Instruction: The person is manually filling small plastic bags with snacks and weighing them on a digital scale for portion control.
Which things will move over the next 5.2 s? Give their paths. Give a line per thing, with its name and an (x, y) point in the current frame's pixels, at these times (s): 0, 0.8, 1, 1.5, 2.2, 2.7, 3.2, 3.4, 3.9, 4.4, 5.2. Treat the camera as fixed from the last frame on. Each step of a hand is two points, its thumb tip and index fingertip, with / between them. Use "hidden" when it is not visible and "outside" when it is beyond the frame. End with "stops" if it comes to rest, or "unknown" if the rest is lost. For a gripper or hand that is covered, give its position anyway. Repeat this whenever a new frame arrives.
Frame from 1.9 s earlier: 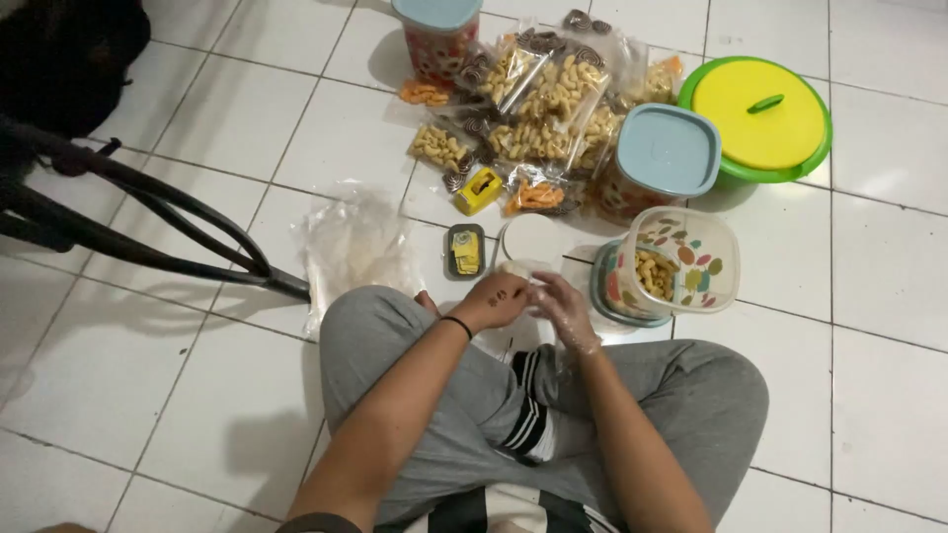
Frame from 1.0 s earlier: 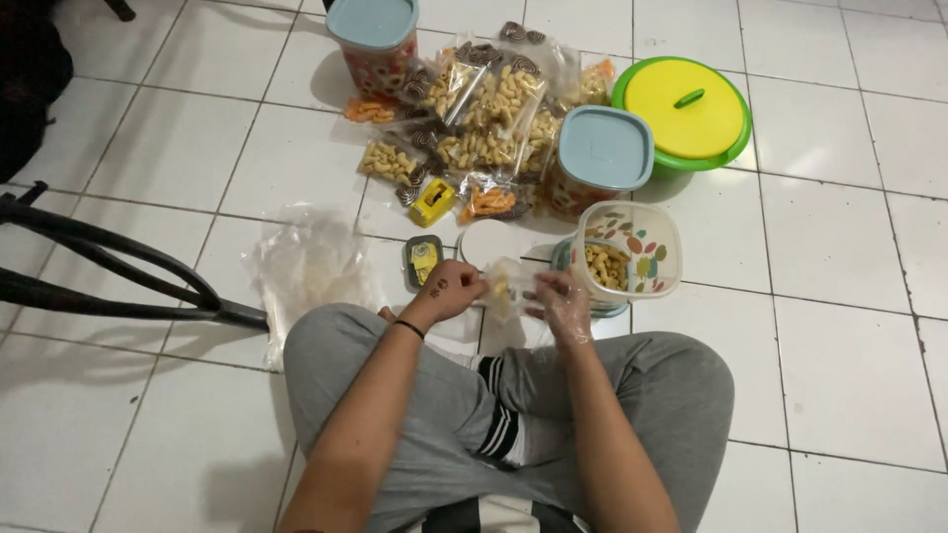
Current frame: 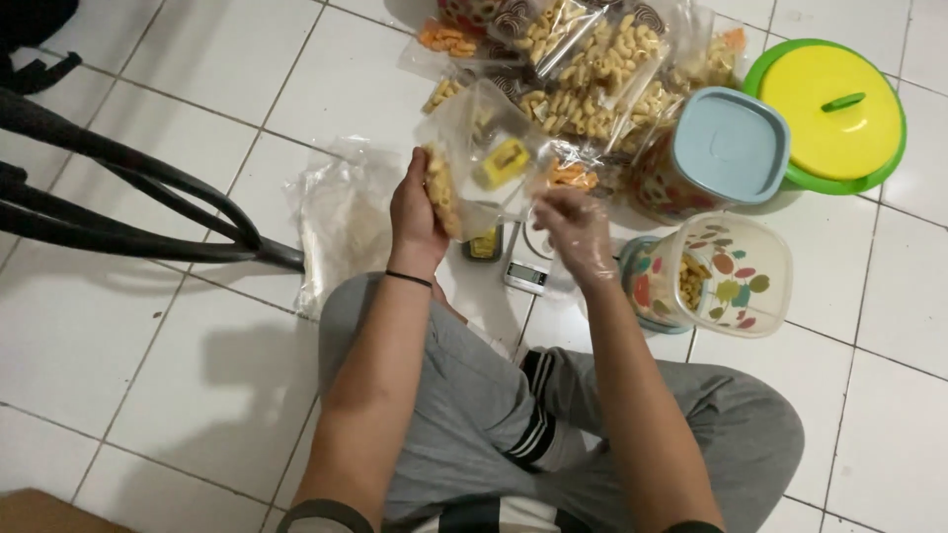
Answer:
small clear bag of yellow snacks: (471, 166) (467, 154) (469, 154) (492, 176) (526, 220) (529, 230) (530, 240) (540, 233) (532, 214) (540, 223) (571, 286)
small yellow label: hidden hidden hidden (593, 177) (544, 225) (536, 223) (526, 223) (522, 222) (512, 222) (518, 223) hidden
left hand: (416, 142)/(434, 166) (418, 116)/(435, 142) (419, 119)/(434, 145) (438, 148)/(454, 167) (502, 188)/(505, 214) (509, 194)/(513, 222) (536, 203)/(525, 224) (520, 200)/(518, 221) (498, 190)/(508, 207) (497, 192)/(504, 205) (554, 232)/(539, 265)
right hand: (538, 200)/(537, 198) (474, 223)/(475, 218) (481, 220)/(482, 210) (604, 180)/(612, 183) (549, 225)/(554, 227) (543, 225)/(548, 231) (547, 244)/(541, 233) (596, 230)/(589, 210) (568, 262)/(573, 262) (581, 252)/(571, 251) (667, 268)/(666, 269)

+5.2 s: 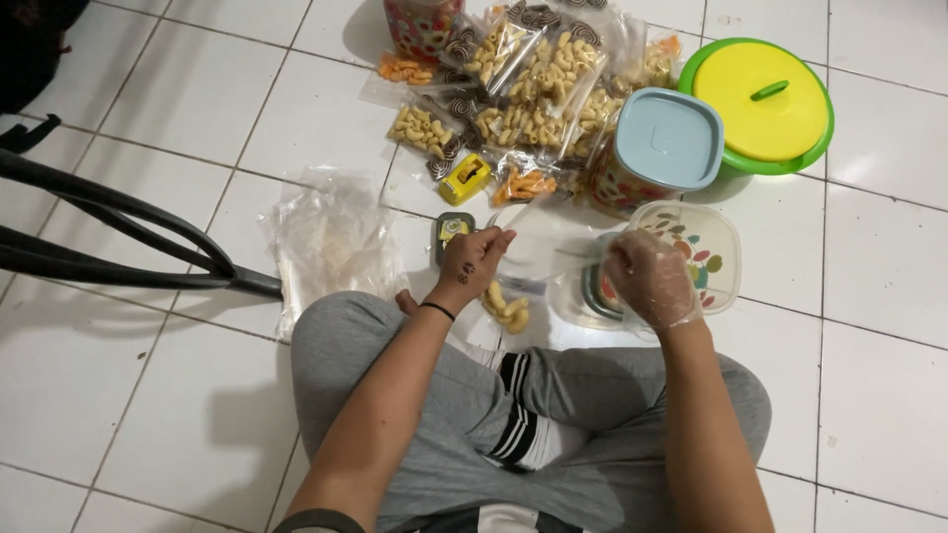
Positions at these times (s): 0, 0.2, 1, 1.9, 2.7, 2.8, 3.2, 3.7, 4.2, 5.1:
small clear bag of yellow snacks: (530, 278) (534, 261) (536, 265) (538, 258) (528, 276) (529, 275) (523, 281) (522, 277) (523, 275) (521, 287)
left hand: (508, 229)/(499, 262) (500, 223)/(502, 253) (501, 228)/(513, 258) (510, 245)/(519, 240) (503, 253)/(517, 249) (511, 256)/(517, 248) (511, 269)/(516, 244) (502, 255)/(504, 243) (491, 251)/(502, 241) (492, 253)/(507, 248)
right hand: (615, 253)/(613, 253) (585, 259)/(600, 225) (586, 253)/(585, 253) (574, 258)/(570, 255) (578, 272)/(571, 261) (577, 270)/(570, 260) (557, 276)/(563, 247) (566, 270)/(565, 264) stops

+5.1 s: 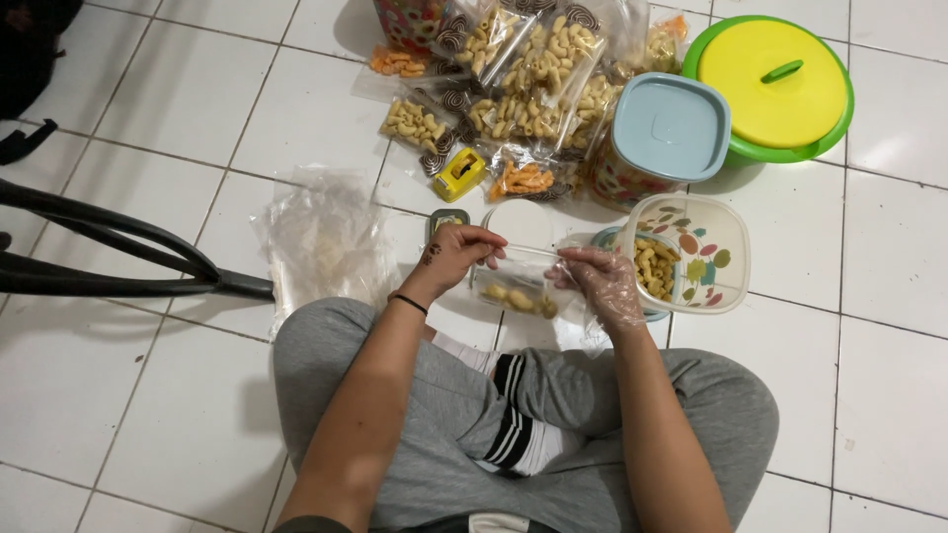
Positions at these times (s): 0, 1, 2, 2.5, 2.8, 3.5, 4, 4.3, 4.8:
small clear bag of yellow snacks: (520, 284) (518, 276) (517, 281) (517, 279) (518, 293) (513, 286) (505, 276) (496, 284) (494, 280)
left hand: (489, 250)/(504, 244) (494, 256)/(500, 242) (494, 257)/(498, 245) (493, 262)/(496, 248) (497, 263)/(503, 254) (504, 271)/(510, 252) (471, 208)/(468, 194) (444, 182)/(436, 176) (438, 189)/(440, 191)
right hand: (571, 262)/(564, 254) (560, 270)/(559, 252) (556, 271)/(554, 265) (551, 278)/(551, 261) (555, 272)/(551, 266) (540, 285)/(535, 266) (526, 278)/(525, 274) (518, 288)/(513, 282) (512, 285)/(511, 280)

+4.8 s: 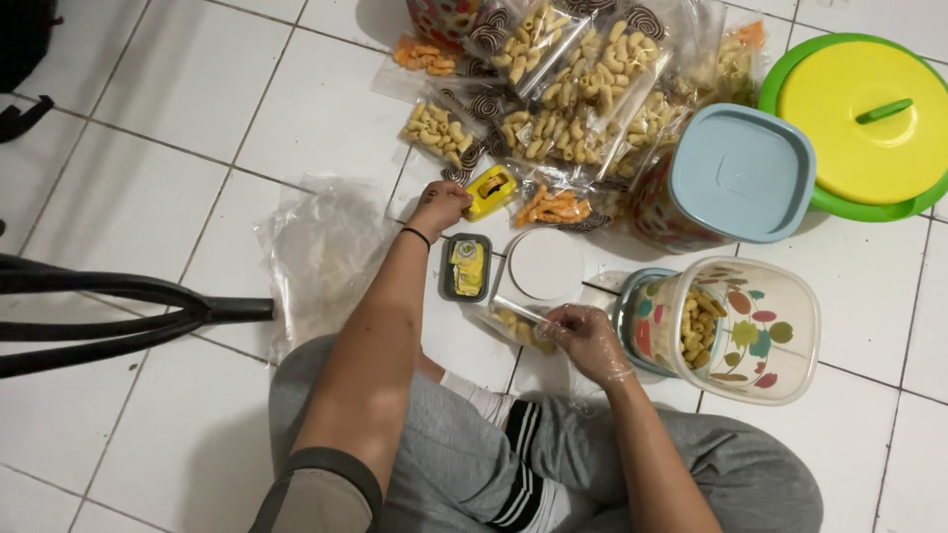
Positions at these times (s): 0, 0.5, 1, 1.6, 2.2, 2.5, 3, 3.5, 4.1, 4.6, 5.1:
small clear bag of yellow snacks: (521, 324) (525, 337) (547, 363) (568, 409) (568, 404) (573, 411) (573, 423) (572, 466) (562, 439) stops
left hand: (467, 198)/(469, 200) (452, 198)/(457, 208) (503, 225)/(506, 205) (545, 311)/(532, 258) (553, 311)/(537, 268) (557, 310)/(529, 281) (552, 326)/(554, 324) (550, 339)/(544, 350) (528, 308)/(542, 303) (533, 316)/(542, 303) (543, 328)/(548, 317)
right hand: (542, 332)/(541, 326) (541, 333)/(539, 326) (563, 308)/(566, 297) (575, 318)/(575, 307) (573, 323)/(572, 312) (572, 321)/(573, 312) (565, 335)/(568, 324) (565, 352)/(562, 344) (600, 328)/(594, 315) (591, 331)/(595, 315) (570, 344)/(567, 333)

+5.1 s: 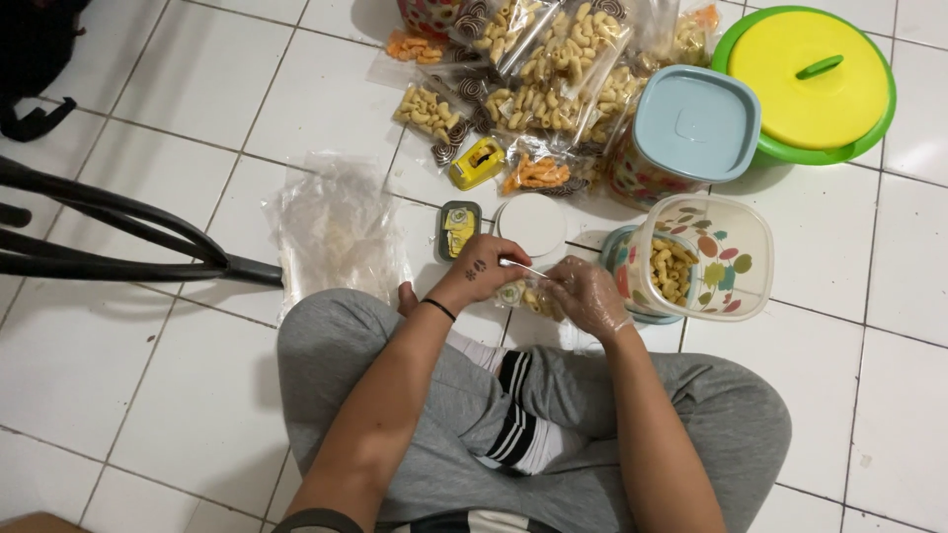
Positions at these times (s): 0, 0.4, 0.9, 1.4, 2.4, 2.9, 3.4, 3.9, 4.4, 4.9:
small clear bag of yellow snacks: (530, 292) (529, 291) (521, 297) (527, 231) (516, 22) (543, 7) stops
left hand: (523, 275)/(527, 265) (508, 268)/(509, 262) (510, 277)/(511, 281) (505, 241)/(504, 249) (507, 208)/(495, 173) (495, 234)/(493, 228) (333, 270)/(326, 255) (356, 301)/(355, 274) (353, 262)/(351, 235) (339, 242)/(351, 246)
right hand: (548, 289)/(545, 280) (543, 285)/(544, 281) (547, 285)/(542, 282) (534, 249)/(533, 263) (547, 57)/(541, 42) (503, 215)/(497, 216) (440, 261)/(442, 258) (412, 270)/(387, 242) (386, 250)/(387, 240) (381, 235)/(379, 231)

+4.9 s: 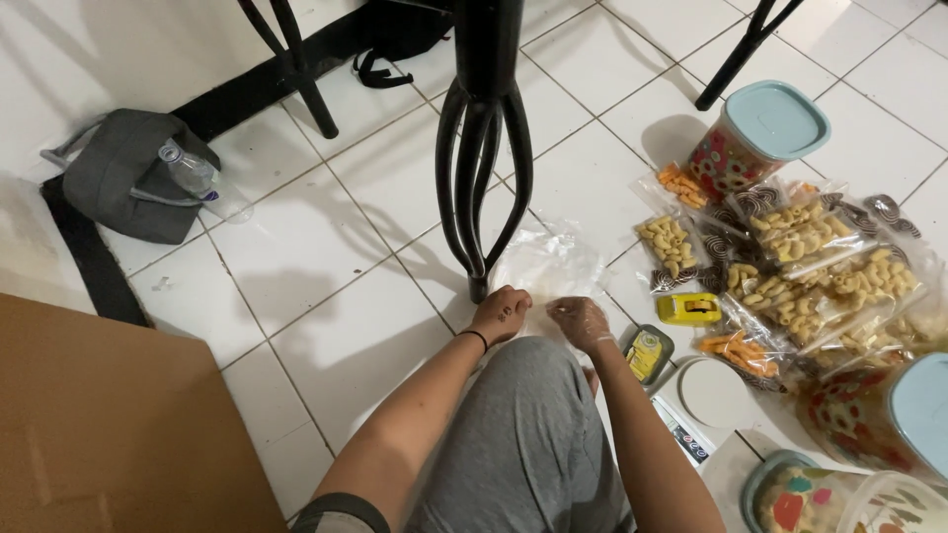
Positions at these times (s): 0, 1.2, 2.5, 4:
empty clear plastic bag: (541, 289) (560, 293) outside (744, 450)
left hand: (525, 300)/(526, 309) (554, 296)/(540, 298) (870, 513)/(839, 516) (738, 411)/(744, 413)
right hand: (552, 315)/(549, 310) (573, 301)/(569, 307) (825, 526)/outside (877, 509)/(849, 500)

